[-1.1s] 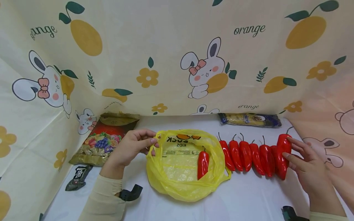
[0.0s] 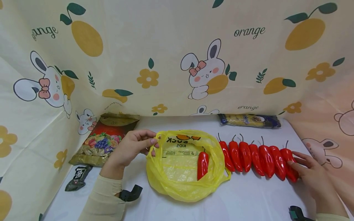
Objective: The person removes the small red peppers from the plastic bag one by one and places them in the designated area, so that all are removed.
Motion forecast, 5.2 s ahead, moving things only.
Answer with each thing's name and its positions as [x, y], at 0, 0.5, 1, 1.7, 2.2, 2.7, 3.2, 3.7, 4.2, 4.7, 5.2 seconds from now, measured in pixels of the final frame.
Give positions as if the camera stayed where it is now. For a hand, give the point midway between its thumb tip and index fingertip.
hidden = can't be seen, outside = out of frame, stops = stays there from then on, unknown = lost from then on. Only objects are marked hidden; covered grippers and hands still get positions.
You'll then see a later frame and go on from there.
small red pepper: [203, 165] [203, 165] [203, 165] [203, 165] [203, 165] [203, 165] [203, 165] [199, 166] [196, 164] [194, 163] [195, 160]
right hand: [295, 154] [298, 153] [309, 147] [276, 142] [249, 144] [219, 149] [206, 154] [199, 166] [194, 166] [192, 163] [194, 154]

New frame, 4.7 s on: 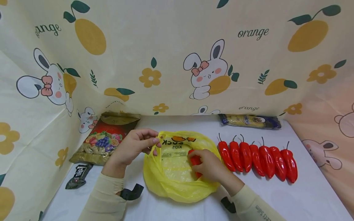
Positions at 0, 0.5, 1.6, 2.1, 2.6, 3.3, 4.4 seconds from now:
small red pepper: [195, 163] [196, 160] [214, 161] [227, 156] [244, 154] [276, 153] hidden
right hand: [193, 163] [195, 154] [215, 152] [230, 145] [248, 142] [281, 141] unknown

